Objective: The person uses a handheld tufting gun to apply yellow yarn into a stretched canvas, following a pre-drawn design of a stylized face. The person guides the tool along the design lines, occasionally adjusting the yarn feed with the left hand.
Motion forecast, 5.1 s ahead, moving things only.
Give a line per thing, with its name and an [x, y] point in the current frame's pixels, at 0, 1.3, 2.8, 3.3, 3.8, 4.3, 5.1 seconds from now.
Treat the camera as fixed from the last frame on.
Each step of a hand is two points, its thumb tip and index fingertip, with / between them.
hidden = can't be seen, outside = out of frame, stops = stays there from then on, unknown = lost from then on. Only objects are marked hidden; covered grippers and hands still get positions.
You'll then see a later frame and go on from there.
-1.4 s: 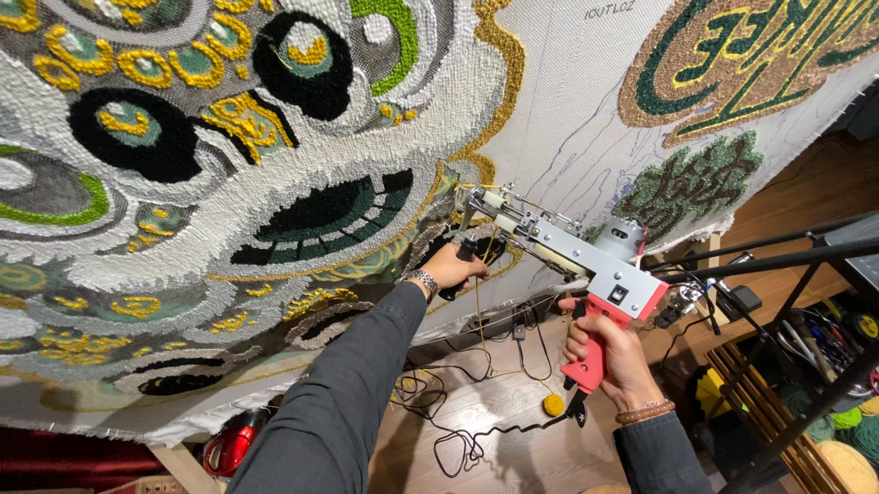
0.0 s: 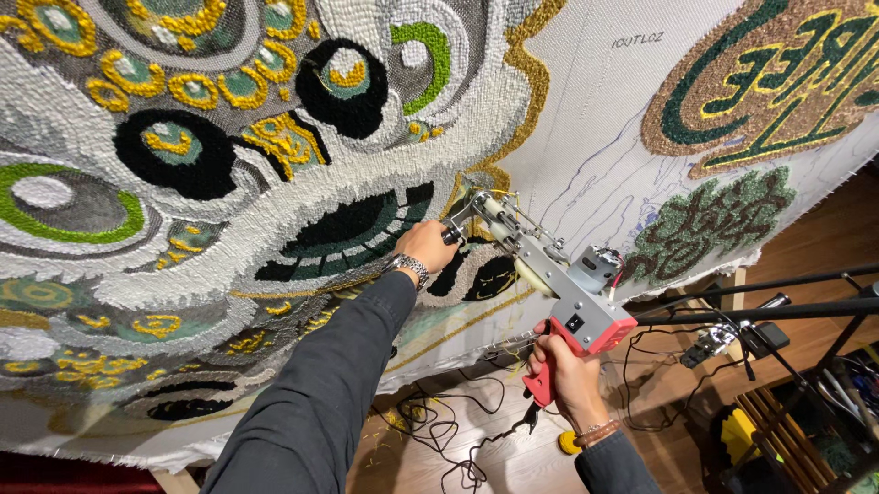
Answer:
red and silver tufting gun: [563, 285] [618, 281] [608, 301] [603, 299] [600, 301] [588, 302] [549, 287]
left hand: [455, 245]/[447, 246] [528, 264]/[522, 250] [499, 295]/[501, 301] [494, 299]/[494, 305] [495, 297]/[491, 304] [489, 290]/[482, 295] [451, 256]/[437, 259]
right hand: [543, 337]/[538, 330] [624, 347]/[616, 331] [615, 363]/[588, 349] [606, 362]/[580, 348] [603, 364]/[579, 350] [586, 363]/[561, 346] [534, 339]/[524, 334]

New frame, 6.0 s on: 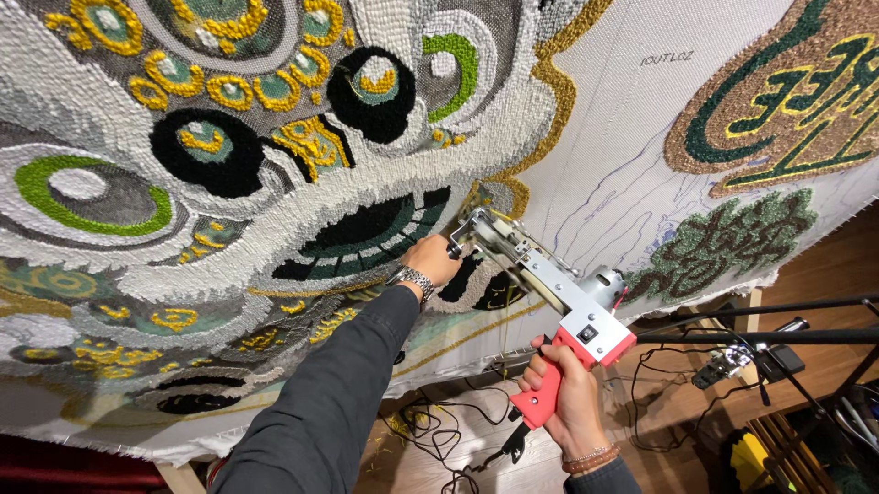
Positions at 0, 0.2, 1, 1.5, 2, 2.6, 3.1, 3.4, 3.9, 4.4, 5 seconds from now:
red and silver tufting gun: [564, 295] [569, 296] [574, 297] [577, 296] [581, 298] [606, 309] [645, 318] [650, 323] [642, 306] [638, 303] [634, 298]
left hand: [459, 261]/[448, 256] [460, 262]/[451, 259] [468, 258]/[458, 259] [468, 258]/[456, 250] [469, 256]/[459, 248] [509, 276]/[499, 271] [543, 298]/[551, 298] [547, 302]/[552, 302] [538, 294]/[531, 300] [535, 294]/[540, 293] [530, 288]/[537, 289]
right hand: [549, 349]/[537, 345] [551, 348]/[541, 345] [558, 350]/[547, 346] [559, 346]/[549, 344] [563, 346]/[553, 345] [596, 365]/[572, 353] [657, 386]/[620, 370] [661, 390]/[625, 371] [651, 376]/[618, 357] [647, 370]/[615, 353] [637, 362]/[608, 345]

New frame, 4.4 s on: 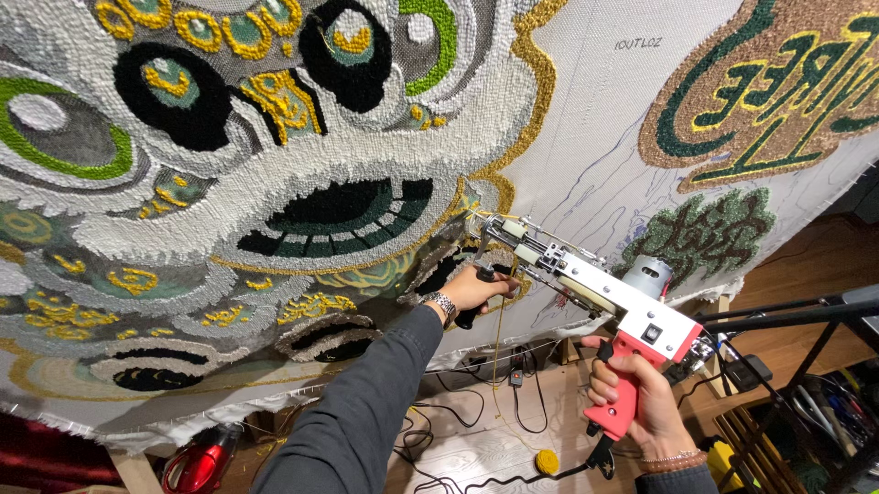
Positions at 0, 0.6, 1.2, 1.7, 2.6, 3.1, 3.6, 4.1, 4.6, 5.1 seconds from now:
red and silver tufting gun: [608, 294] [605, 289] [563, 276] [536, 268] [534, 267] [525, 266] [522, 267] [523, 262] [529, 263] [547, 265]
left hand: [508, 286]/[513, 286] [504, 280]/[511, 282] [475, 256]/[457, 266] [449, 236]/[437, 240] [450, 232]/[435, 242] [440, 234]/[430, 242] [448, 230]/[436, 236] [453, 230]/[442, 236] [445, 229]/[437, 233] [458, 234]/[444, 243]
right hand: [615, 359]/[585, 343] [606, 350]/[577, 335] [555, 335]/[556, 322] [532, 331]/[538, 313] [538, 329]/[550, 303] [530, 341]/[539, 316] [548, 336]/[553, 313] [560, 327]/[572, 303] [563, 323]/[569, 303] [566, 332]/[567, 305]

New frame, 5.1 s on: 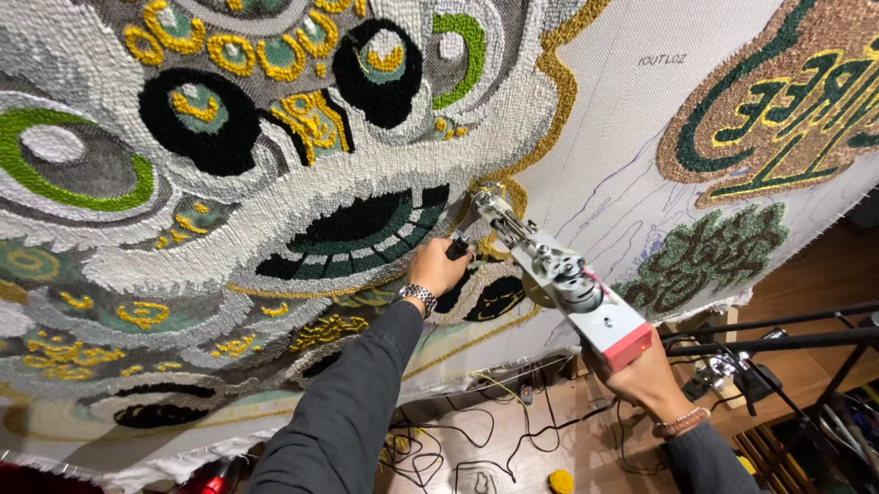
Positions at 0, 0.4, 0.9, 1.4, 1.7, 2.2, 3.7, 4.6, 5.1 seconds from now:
red and silver tufting gun: [566, 281] [631, 293] [653, 305] [650, 314] [633, 316] [626, 308] [545, 286] stops
left hand: [473, 251]/[458, 259] [536, 269]/[536, 260] [550, 281]/[548, 272] [539, 293]/[546, 295] [525, 309]/[526, 312] [520, 297]/[526, 300] [474, 257]/[462, 265] stops
right hand: [590, 349]/[590, 322] [645, 360]/[641, 355] [669, 379]/[638, 356] [662, 386]/[631, 365] [644, 384]/[614, 366] [633, 373]/[608, 358] [548, 356]/[563, 327] [576, 356]/[578, 327] [578, 361]/[580, 334]

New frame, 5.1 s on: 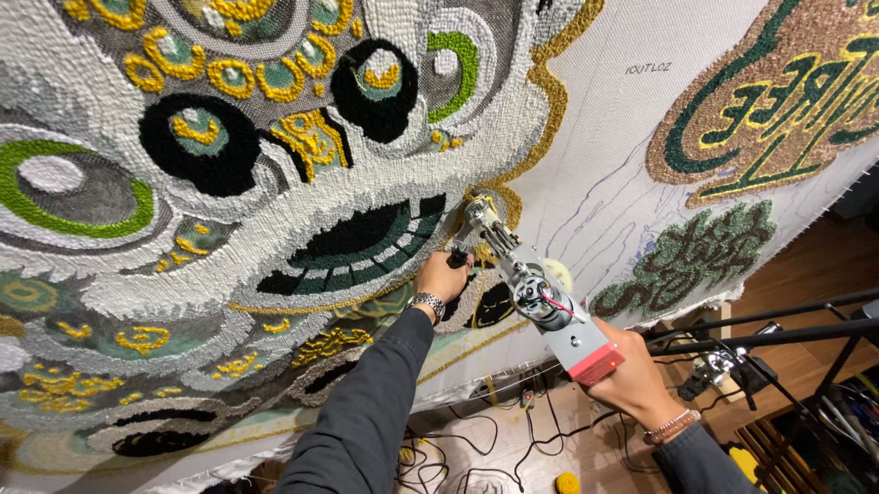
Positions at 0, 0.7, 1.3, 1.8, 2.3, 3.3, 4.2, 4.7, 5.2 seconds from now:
red and silver tufting gun: [538, 291] [637, 309] [648, 339] [644, 346] [629, 342] [611, 325] [548, 295] [541, 294] [553, 303]
left hand: [472, 258]/[462, 269] [529, 289]/[535, 294] [531, 310]/[536, 314] [530, 322]/[532, 321] [512, 333]/[508, 342] [512, 315]/[504, 319] [482, 269]/[460, 279] [483, 263]/[467, 273] [490, 273]/[470, 282]
right hand: [577, 363]/[578, 336] [650, 381]/[635, 380] [658, 412]/[630, 383] [657, 422]/[625, 395] [639, 416]/[611, 391] [619, 396]/[593, 375] [565, 363]/[565, 333] [568, 366]/[568, 348] [578, 380]/[577, 362]

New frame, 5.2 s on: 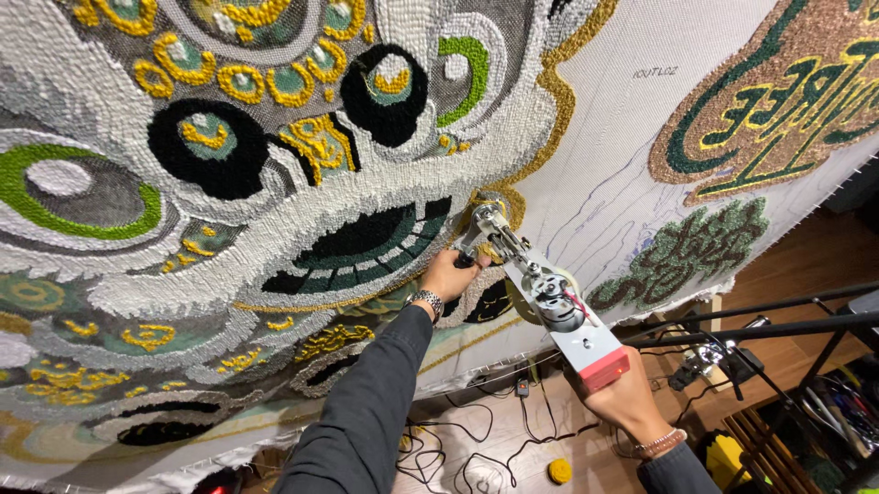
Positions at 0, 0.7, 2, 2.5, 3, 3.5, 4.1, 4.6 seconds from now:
red and silver tufting gun: [549, 295] [649, 320] [629, 355] [613, 346] [598, 341] [598, 341] [593, 338] [590, 338]
left hand: [487, 264]/[468, 273] [548, 305]/[543, 306] [511, 336]/[507, 347] [502, 326]/[501, 330] [490, 325]/[492, 330] [499, 328]/[492, 334] [493, 326]/[485, 328] [491, 324]/[482, 328]
right hand: [574, 370]/[573, 353] [668, 394]/[652, 382] [649, 397]/[634, 404] [627, 386]/[619, 392] [614, 380]/[607, 387] [617, 380]/[610, 387] [612, 377]/[605, 383] [609, 377]/[604, 384]

